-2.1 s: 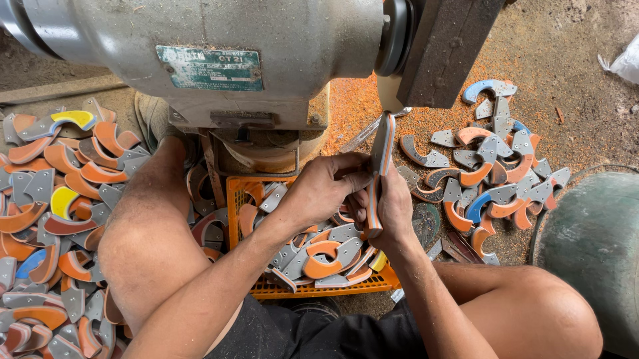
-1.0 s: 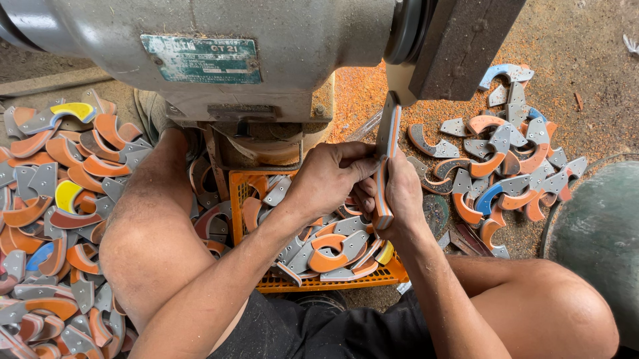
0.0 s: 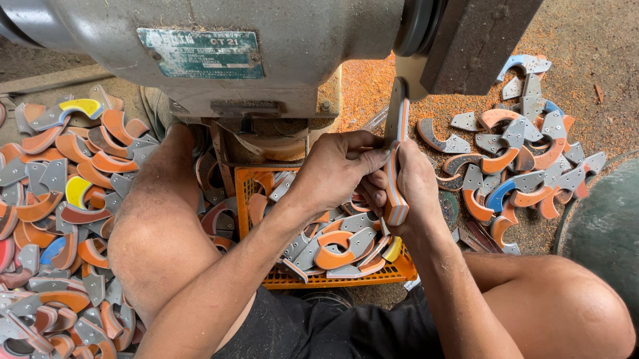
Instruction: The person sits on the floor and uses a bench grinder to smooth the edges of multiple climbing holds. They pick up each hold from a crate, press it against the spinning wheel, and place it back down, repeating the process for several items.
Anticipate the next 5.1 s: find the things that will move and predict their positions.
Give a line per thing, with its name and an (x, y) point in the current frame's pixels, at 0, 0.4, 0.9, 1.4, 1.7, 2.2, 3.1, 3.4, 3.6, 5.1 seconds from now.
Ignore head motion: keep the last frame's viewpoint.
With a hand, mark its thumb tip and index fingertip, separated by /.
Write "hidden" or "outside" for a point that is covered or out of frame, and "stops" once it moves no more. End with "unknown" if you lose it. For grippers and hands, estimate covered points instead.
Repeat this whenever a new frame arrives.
orange and grey curved hold: (397, 152) (399, 149) (402, 146) (403, 143) (403, 142) (404, 138) (404, 135) (405, 135) (405, 135) (406, 129)
left hand: (385, 153)/(389, 154) (387, 151)/(394, 152) (389, 149)/(393, 152) (392, 144)/(396, 148) (393, 141)/(395, 148) (390, 137)/(396, 142) (390, 129)/(396, 138) (391, 129)/(396, 137) (392, 129)/(397, 135) (391, 123)/(399, 130)
right hand: (403, 136)/(390, 174) (401, 137)/(389, 170) (403, 135)/(389, 162) (406, 129)/(390, 152) (407, 127)/(391, 146) (408, 120)/(393, 144) (412, 114)/(395, 142) (411, 113)/(397, 143) (410, 111)/(396, 142) (410, 106)/(394, 130)

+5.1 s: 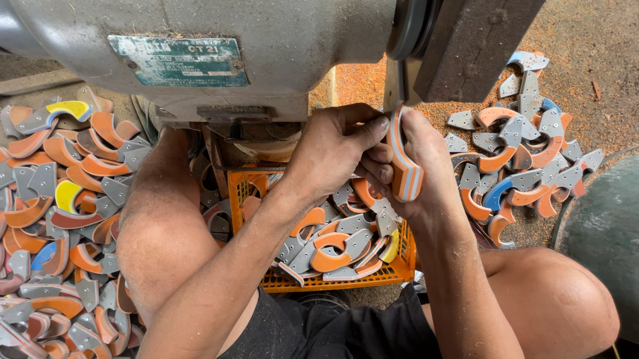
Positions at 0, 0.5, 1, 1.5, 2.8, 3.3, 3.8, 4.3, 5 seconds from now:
orange and grey curved hold: (397, 130) (401, 130) (404, 126) (402, 127) (382, 151) (389, 144) (391, 133) (397, 105) (397, 106)
left hand: (382, 123)/(391, 131) (385, 119)/(392, 132) (390, 116)/(398, 126) (391, 108)/(400, 119) (389, 199)/(385, 136) (389, 189)/(375, 189) (391, 173)/(374, 177) (395, 131)/(390, 150) (391, 132)/(384, 154)
right hand: (401, 105)/(385, 131) (402, 106)/(389, 133) (407, 95)/(396, 126) (407, 96)/(395, 123) (356, 191)/(354, 209) (363, 180)/(355, 197) (369, 167)/(354, 185) (374, 134)/(372, 157) (371, 136)/(369, 154)

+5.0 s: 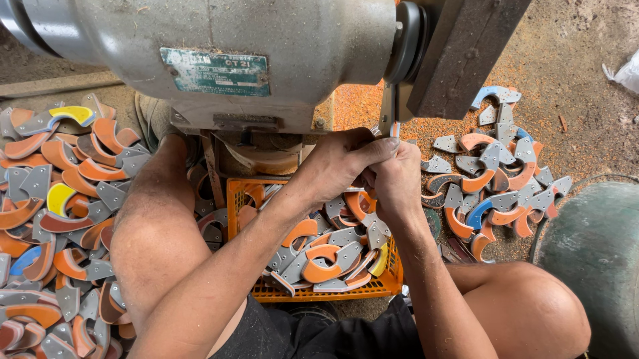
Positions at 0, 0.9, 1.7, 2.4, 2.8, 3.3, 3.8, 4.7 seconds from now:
orange and grey curved hold: (391, 125) (199, 219) stops
orange and grey curved hold: (330, 270) (323, 265) (386, 214) (362, 195) (388, 165) (392, 165) (393, 162) (393, 160)
left hand: (391, 143)/(382, 165) (184, 235)/(191, 225) (287, 229)/(290, 221) (352, 151)/(358, 164) (376, 176)/(387, 199) (377, 180)/(389, 202) (379, 178)/(389, 203) (379, 175)/(391, 198)
right hand: (371, 148)/(368, 164) (301, 288)/(303, 256) (402, 230)/(410, 218) (343, 222)/(349, 236) (363, 194)/(360, 212) (366, 196)/(366, 219) stops

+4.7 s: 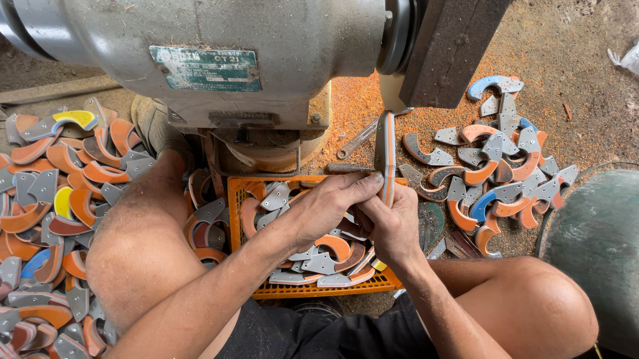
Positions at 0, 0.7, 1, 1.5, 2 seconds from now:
orange and grey curved hold: (386, 158) (386, 154) (385, 151) (386, 146) (386, 140)
left hand: (373, 174)/(387, 196) (373, 170)/(385, 200) (374, 167)/(384, 198) (372, 160)/(383, 193) (372, 155)/(383, 189)
right hand: (363, 193)/(366, 215) (363, 188)/(368, 213) (363, 185)/(368, 208) (365, 183)/(368, 203) (365, 177)/(368, 197)

